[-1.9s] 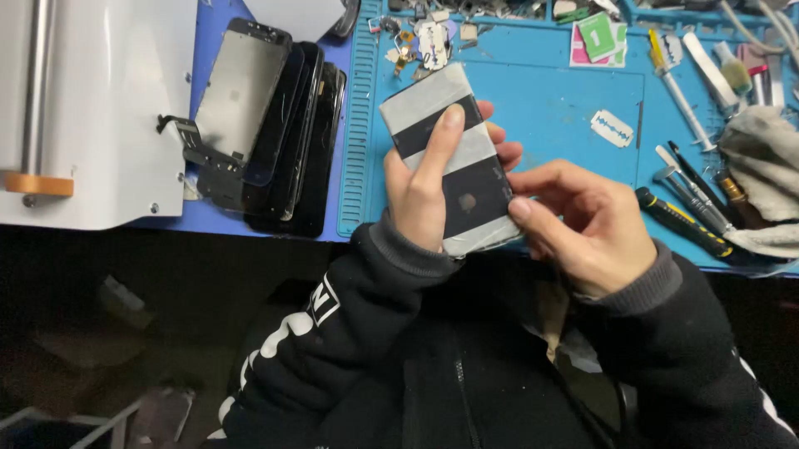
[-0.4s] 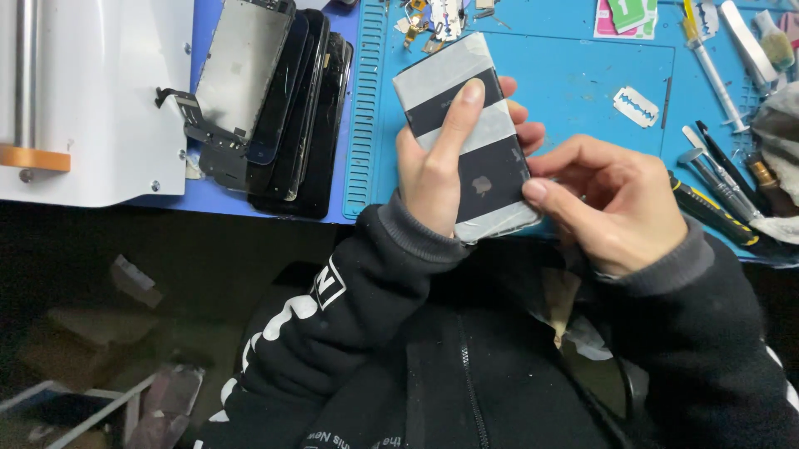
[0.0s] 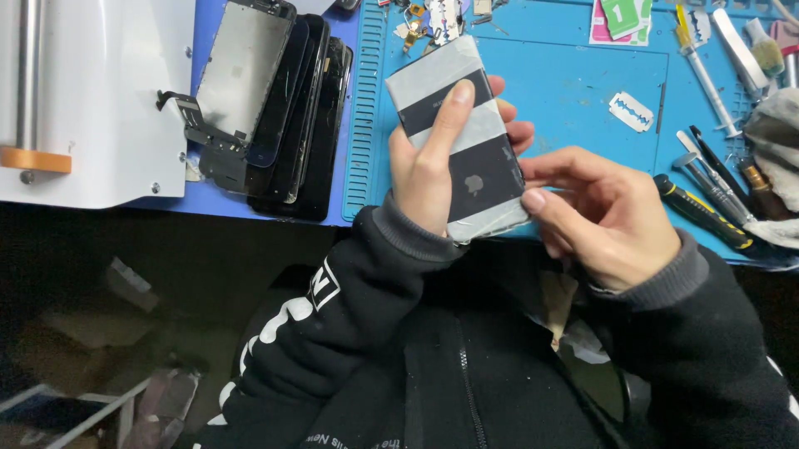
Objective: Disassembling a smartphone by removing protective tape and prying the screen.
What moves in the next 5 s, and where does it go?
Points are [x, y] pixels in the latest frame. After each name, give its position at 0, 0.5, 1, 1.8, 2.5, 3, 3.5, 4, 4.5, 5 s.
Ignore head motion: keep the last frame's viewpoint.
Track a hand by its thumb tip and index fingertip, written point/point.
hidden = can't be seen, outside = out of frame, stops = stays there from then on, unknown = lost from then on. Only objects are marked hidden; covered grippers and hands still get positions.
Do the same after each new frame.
black iPhone wrapped with tape strips: [458, 140] [461, 142] [461, 139] [466, 141] [448, 133] [457, 139] [462, 143] [475, 149] [483, 148] [475, 144]
left hand: [459, 87]/[495, 87] [462, 92]/[498, 92] [459, 88]/[498, 88] [467, 95]/[500, 96] [437, 82]/[481, 75] [448, 68]/[487, 71] [458, 74]/[494, 78] [471, 84]/[507, 82] [484, 84]/[513, 80] [475, 77]/[508, 77]
right hand: [530, 198]/[518, 183] [528, 203]/[519, 185] [531, 186]/[519, 176] [525, 142]/[541, 177] [527, 189]/[515, 174] [519, 180]/[509, 162] [520, 173]/[513, 173] [522, 147]/[539, 172] [546, 138]/[551, 168] [525, 160]/[528, 166]

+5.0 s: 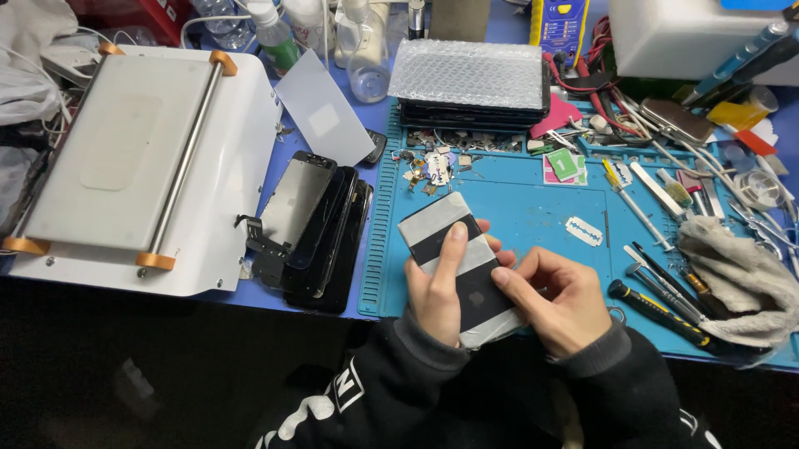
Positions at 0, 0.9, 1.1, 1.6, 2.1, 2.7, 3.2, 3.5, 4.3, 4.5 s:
left hand: [457, 228]/[479, 228] [446, 221]/[472, 221] [459, 228]/[483, 228] [451, 224]/[473, 223] [449, 226]/[471, 226] [445, 216]/[468, 216] [456, 223]/[479, 223] [461, 225]/[483, 229] [468, 230]/[491, 229] [459, 227]/[485, 229]
right hand: [501, 283]/[505, 288] [500, 294]/[496, 287] [499, 270]/[516, 287] [497, 270]/[505, 282] [503, 281]/[503, 283] [510, 295]/[497, 275] [507, 293]/[497, 282] [513, 299]/[504, 296] [507, 294]/[509, 293] [517, 299]/[513, 298]

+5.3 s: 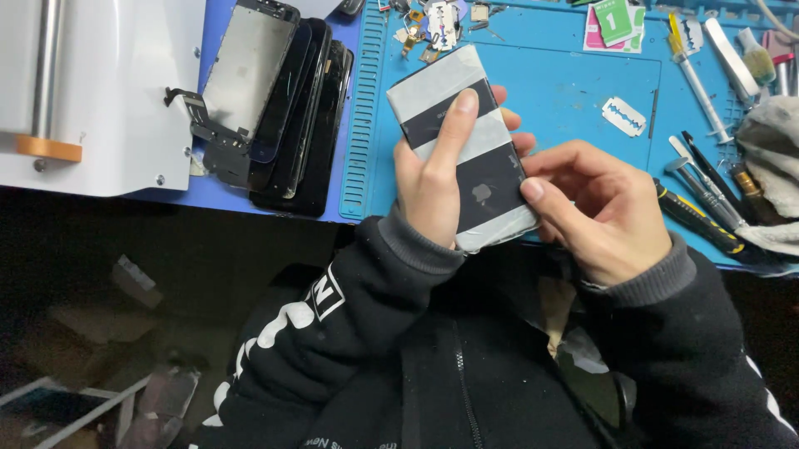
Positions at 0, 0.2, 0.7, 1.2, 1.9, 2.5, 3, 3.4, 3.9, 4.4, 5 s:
black iPhone wrapped with tape strips: [463, 148] [478, 152] [476, 165] [474, 169] [473, 169] [477, 171] [473, 168] [476, 169] stops
left hand: [463, 99]/[496, 96] [484, 105]/[509, 96] [482, 104]/[507, 106] [488, 111]/[512, 110] [486, 110]/[509, 111] [498, 118]/[518, 114] [491, 113]/[510, 108] [497, 115]/[514, 111] [492, 111]/[512, 108] [492, 112]/[514, 111] [496, 115]/[515, 113]
right hand: [526, 185]/[527, 180] [527, 165]/[532, 181] [519, 166]/[524, 180] [519, 176]/[523, 184] [522, 187]/[518, 188] [517, 179]/[524, 190] [517, 177]/[520, 186] [524, 175]/[525, 190] [524, 175]/[527, 187] [532, 174]/[527, 190] [521, 177]/[526, 191]

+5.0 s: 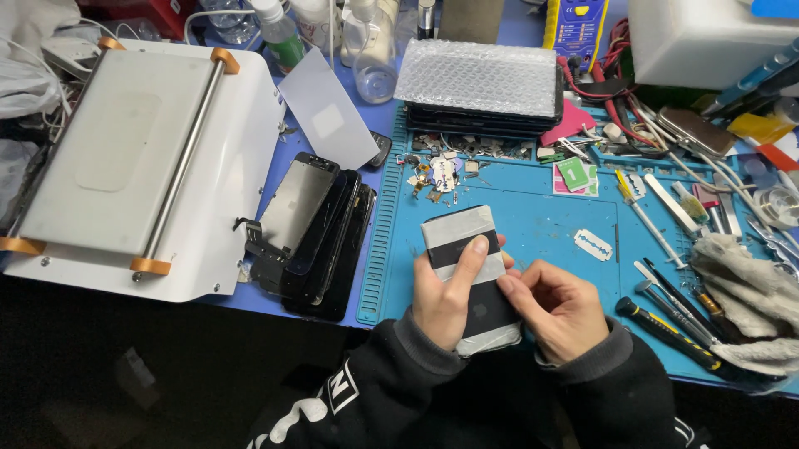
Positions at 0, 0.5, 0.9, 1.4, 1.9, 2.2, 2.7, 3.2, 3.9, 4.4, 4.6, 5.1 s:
right hand: [508, 286]/[514, 297] [506, 290]/[511, 296] [499, 302]/[514, 303] [501, 297]/[511, 302] [502, 295]/[511, 302] [515, 285]/[507, 296] [513, 295]/[511, 301] [509, 302]/[514, 300] [505, 290]/[512, 300] [507, 290]/[511, 296] [501, 307]/[508, 297] [502, 304]/[507, 297]

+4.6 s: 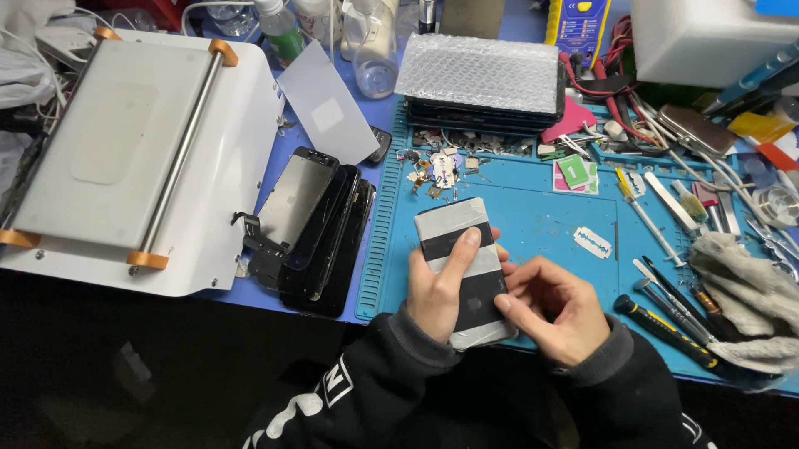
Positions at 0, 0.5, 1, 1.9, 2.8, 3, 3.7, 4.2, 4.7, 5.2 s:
right hand: [503, 303]/[510, 293] [504, 301]/[509, 294] [503, 309]/[505, 287] [503, 287]/[508, 286] [504, 286]/[507, 283] [504, 289]/[504, 280] [509, 280]/[502, 274] [502, 280]/[509, 287] [501, 287]/[500, 281] [503, 281]/[507, 285]

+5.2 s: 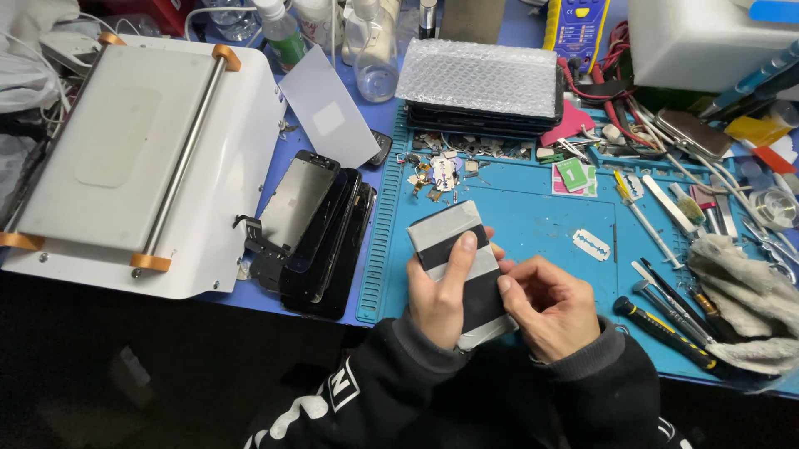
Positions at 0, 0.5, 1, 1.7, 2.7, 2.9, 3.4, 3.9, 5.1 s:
black iPhone wrapped with tape strips: [463, 276] [459, 276] [456, 260] [457, 264] [458, 266] [457, 265] [455, 266] [460, 271] [453, 269]
left hand: [471, 237]/[490, 233] [460, 237]/[480, 236] [454, 225]/[476, 223] [459, 232]/[479, 228] [462, 234]/[482, 230] [460, 234]/[479, 230] [458, 233]/[479, 230] [463, 232]/[483, 228] [453, 231]/[473, 229]
right hand: [503, 283]/[507, 287] [499, 287]/[501, 283] [500, 277]/[499, 271] [504, 272]/[503, 273] [499, 275]/[507, 279] [502, 278]/[506, 280] [500, 279]/[503, 280] [499, 278]/[501, 278] [500, 277]/[512, 279]

